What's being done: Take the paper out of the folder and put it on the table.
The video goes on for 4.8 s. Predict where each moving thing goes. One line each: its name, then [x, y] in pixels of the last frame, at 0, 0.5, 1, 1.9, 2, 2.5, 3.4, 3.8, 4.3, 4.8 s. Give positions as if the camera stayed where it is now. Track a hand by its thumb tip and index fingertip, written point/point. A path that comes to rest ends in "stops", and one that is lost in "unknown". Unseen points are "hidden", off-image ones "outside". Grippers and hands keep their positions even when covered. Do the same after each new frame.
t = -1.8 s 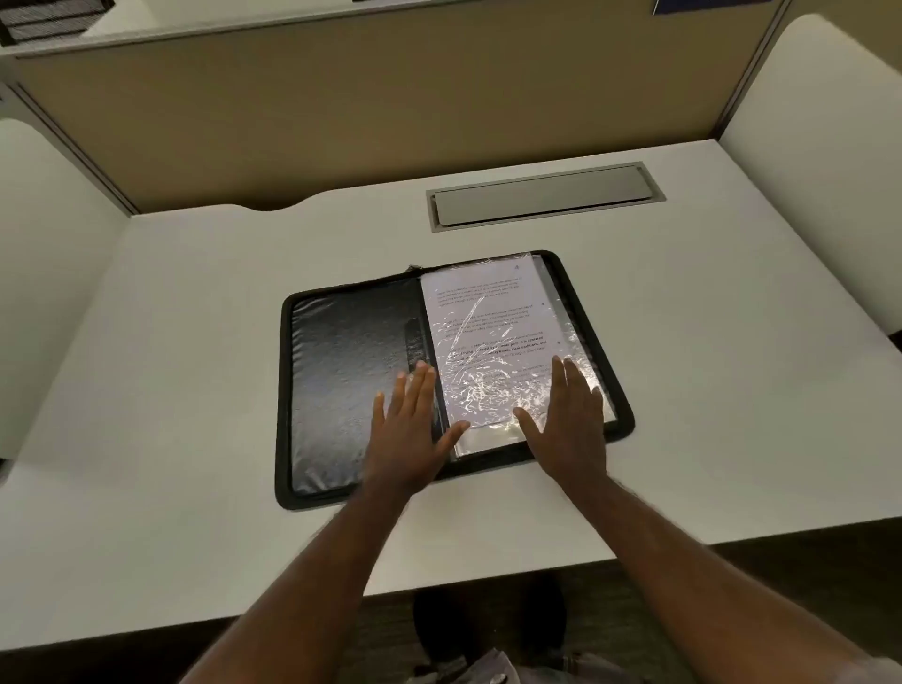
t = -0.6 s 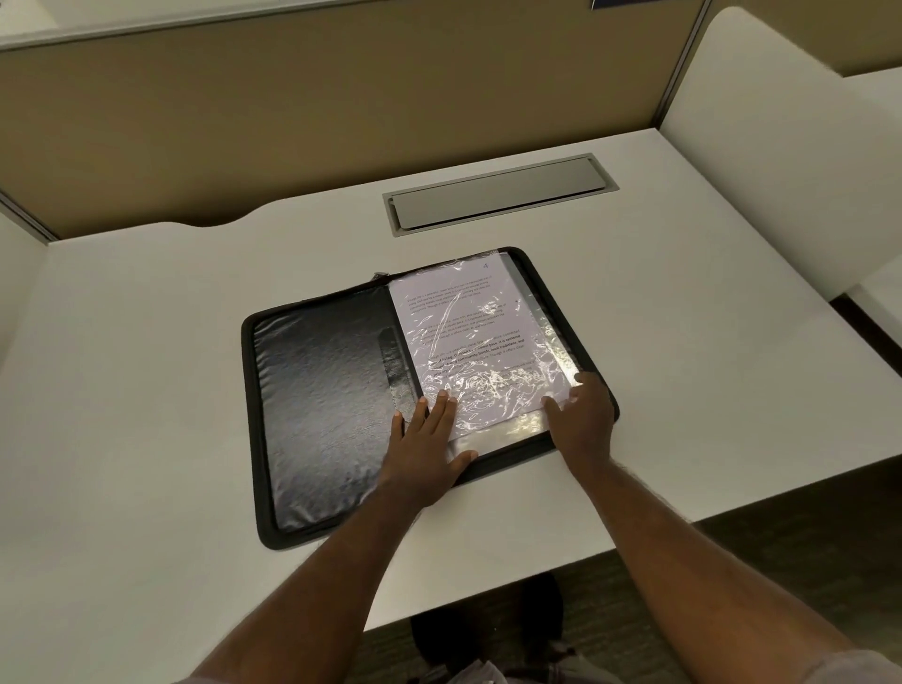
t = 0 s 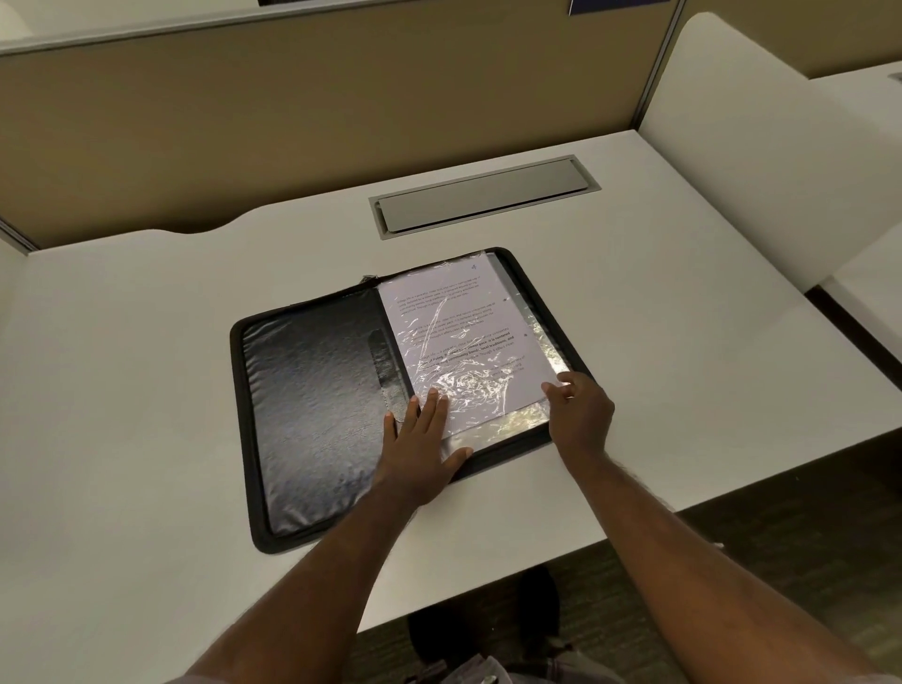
printed paper sheet: [467, 340] [467, 340] [467, 340] [473, 370] [473, 373] [500, 417] [571, 529] [646, 546] [577, 477] [360, 452]
left hand: [468, 443]/[441, 392] [488, 441]/[471, 388] [469, 410]/[469, 412] [443, 436]/[434, 415] [430, 440]/[423, 423] [443, 475]/[425, 488] [527, 593]/[528, 585] [582, 589]/[583, 581] [504, 532]/[507, 526] [289, 504]/[298, 502]
right hand: [549, 386]/[558, 381] [541, 372]/[554, 370] [523, 391]/[536, 404] [495, 450]/[484, 426] [506, 450]/[486, 431] [530, 501]/[512, 474] [640, 527]/[644, 528] [706, 561]/[700, 548] [638, 496]/[631, 495] [435, 454]/[431, 456]

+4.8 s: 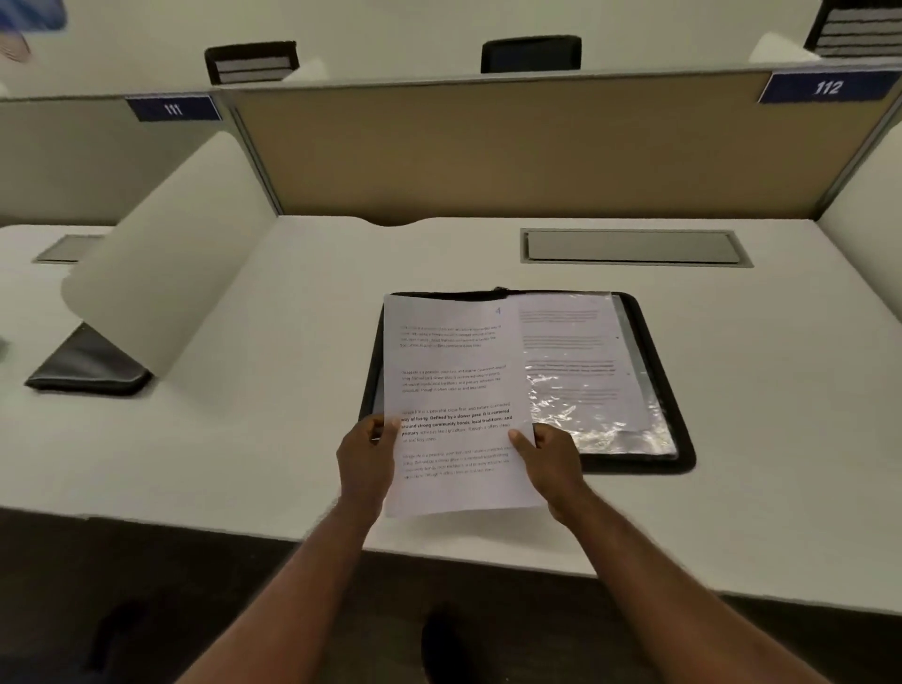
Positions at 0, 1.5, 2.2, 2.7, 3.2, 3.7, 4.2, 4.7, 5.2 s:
printed paper sheet: [457, 402] [323, 359] stops
clear plastic sleeve: [589, 372] [589, 372] [589, 372] [542, 339] [445, 374] stops
left hand: [395, 419]/[400, 422] [296, 361]/[267, 345] [496, 427]/[492, 394] [517, 360]/[514, 370] [400, 414]/[391, 406] [480, 423]/[480, 394] [551, 450]/[546, 416] [557, 437]/[555, 413] [555, 422]/[557, 406]
right hand: [514, 431]/[510, 434] [444, 368]/[450, 357] [578, 431]/[627, 408] [512, 418]/[505, 414] [573, 429]/[614, 399] [587, 436]/[620, 409] [601, 389]/[643, 394] [612, 383]/[618, 397] [608, 381]/[626, 404]

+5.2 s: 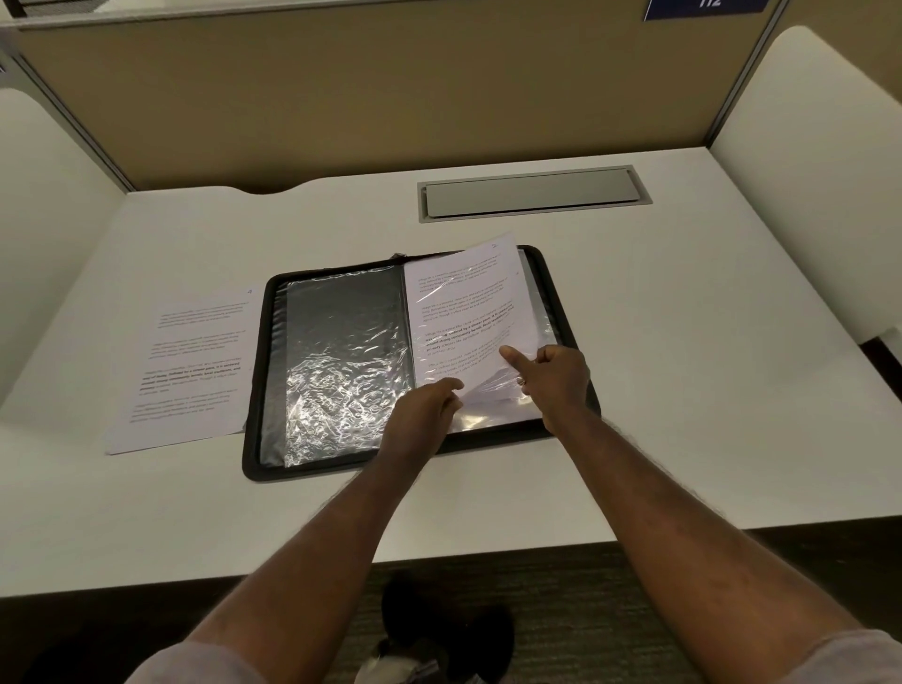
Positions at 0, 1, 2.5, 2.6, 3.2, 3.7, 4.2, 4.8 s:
printed paper sheet: [474, 324] [473, 326] [502, 451] [504, 478] [509, 664] [412, 516] [270, 399] [154, 384]
left hand: [457, 402]/[458, 383] [444, 401]/[443, 382] [446, 511]/[441, 515] [448, 538]/[442, 538] outside [327, 582]/[325, 576] [202, 468]/[206, 469] [89, 428]/[94, 428]
right hand: [504, 352]/[526, 372] [456, 442]/[473, 382] [559, 482]/[579, 483] [564, 504]/[585, 500] outside [483, 564]/[486, 556] [351, 431]/[353, 427] [226, 396]/[233, 408]

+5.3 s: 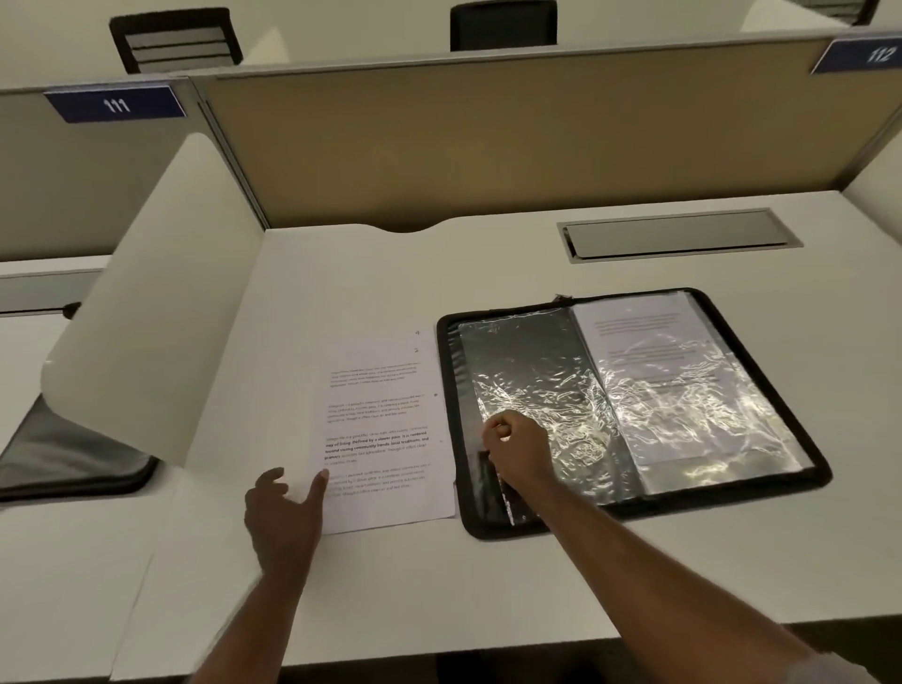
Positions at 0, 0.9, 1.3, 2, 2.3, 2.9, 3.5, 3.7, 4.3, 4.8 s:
printed paper sheet: [665, 374] [665, 374] [665, 374] [665, 374] [665, 374] [665, 374] [665, 374] [688, 377] [702, 373] [715, 378]
clear plastic sleeve: [679, 389] [679, 389] [690, 390] [559, 403] [536, 411] [537, 400] [540, 408] stops
clear plastic sleeve: hidden hidden hidden [701, 393] [701, 393] [701, 393] [701, 395] [708, 393] [728, 392] [733, 393]
left hand: [328, 478]/[289, 476] [591, 466]/[580, 444] [607, 486]/[560, 437] [524, 431]/[495, 417] [518, 483]/[477, 442] [534, 458]/[519, 457] [503, 465]/[477, 442] [571, 467]/[559, 435] [722, 491]/[709, 459] [697, 445]/[698, 435]
right hand: [492, 429]/[493, 429] [706, 442]/[724, 414] [723, 434]/[747, 418] [542, 530]/[523, 499] [663, 442]/[694, 413] [727, 461]/[794, 443] [774, 438]/[780, 448] [781, 436]/[792, 445] [792, 418]/[803, 445] [810, 404]/[825, 439]

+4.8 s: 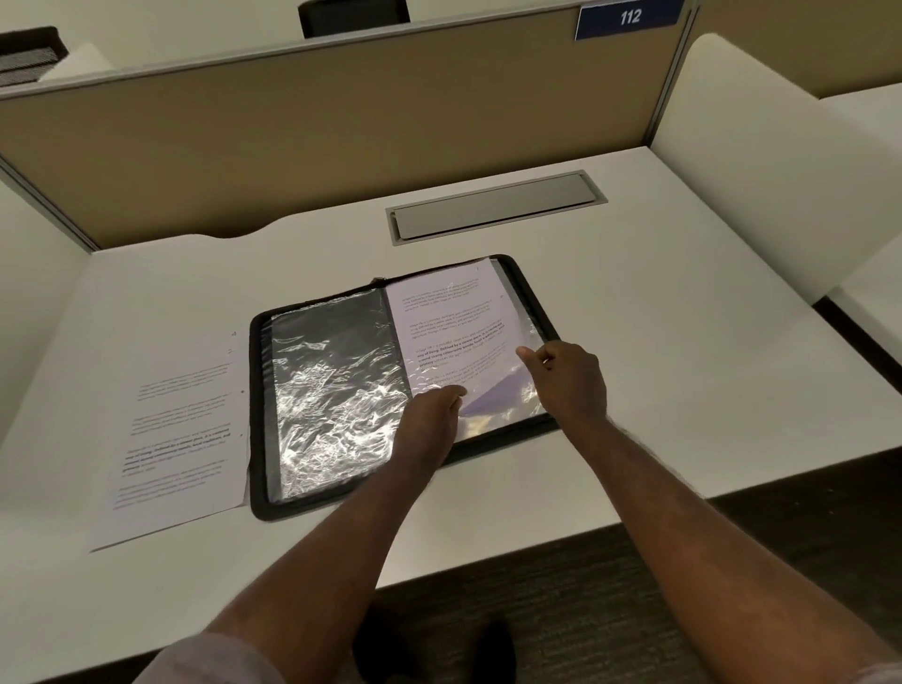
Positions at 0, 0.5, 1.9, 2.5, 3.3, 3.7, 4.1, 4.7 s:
printed paper sheet: [459, 334] [462, 334] [485, 387] [507, 452] [492, 597] [357, 487] [254, 451] [177, 454]
left hand: [454, 398]/[461, 389] [454, 404]/[446, 392] [426, 454]/[415, 471] [453, 519]/[451, 518] outside [285, 587]/[286, 576] [173, 521]/[179, 516] [96, 511]/[100, 508]
right hand: [523, 346]/[541, 375] [507, 383]/[510, 393] [502, 473]/[492, 452] [558, 460]/[582, 445] [576, 651]/[574, 643] [430, 510]/[427, 516] [313, 451]/[322, 468] [222, 451]/[239, 436]

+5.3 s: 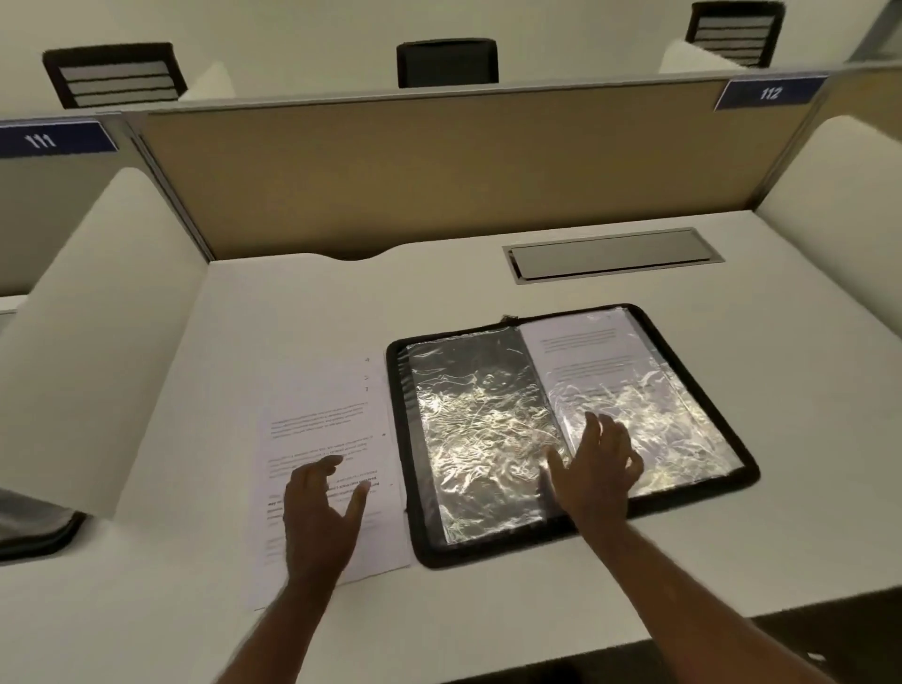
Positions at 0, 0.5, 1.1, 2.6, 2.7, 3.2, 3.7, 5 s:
clear plastic sleeve: [627, 402] [627, 402] [518, 407] [511, 428] stops
plastic sleeve with printed sheet: hidden hidden [661, 391] [659, 390] [652, 391] [630, 387] [638, 387] [635, 378]
left hand: [365, 491]/[340, 461] [544, 482]/[542, 460] [522, 440]/[489, 418] [618, 447]/[617, 438] [618, 451]/[617, 444] [648, 487]/[625, 450] [631, 457]/[627, 446] [669, 446]/[657, 441]
right hand: [549, 449]/[590, 422] [635, 455]/[661, 435] [576, 486]/[570, 483] [683, 430]/[697, 429] [676, 445]/[695, 433] [663, 430]/[680, 415] [662, 421]/[693, 400] [636, 465]/[643, 422]

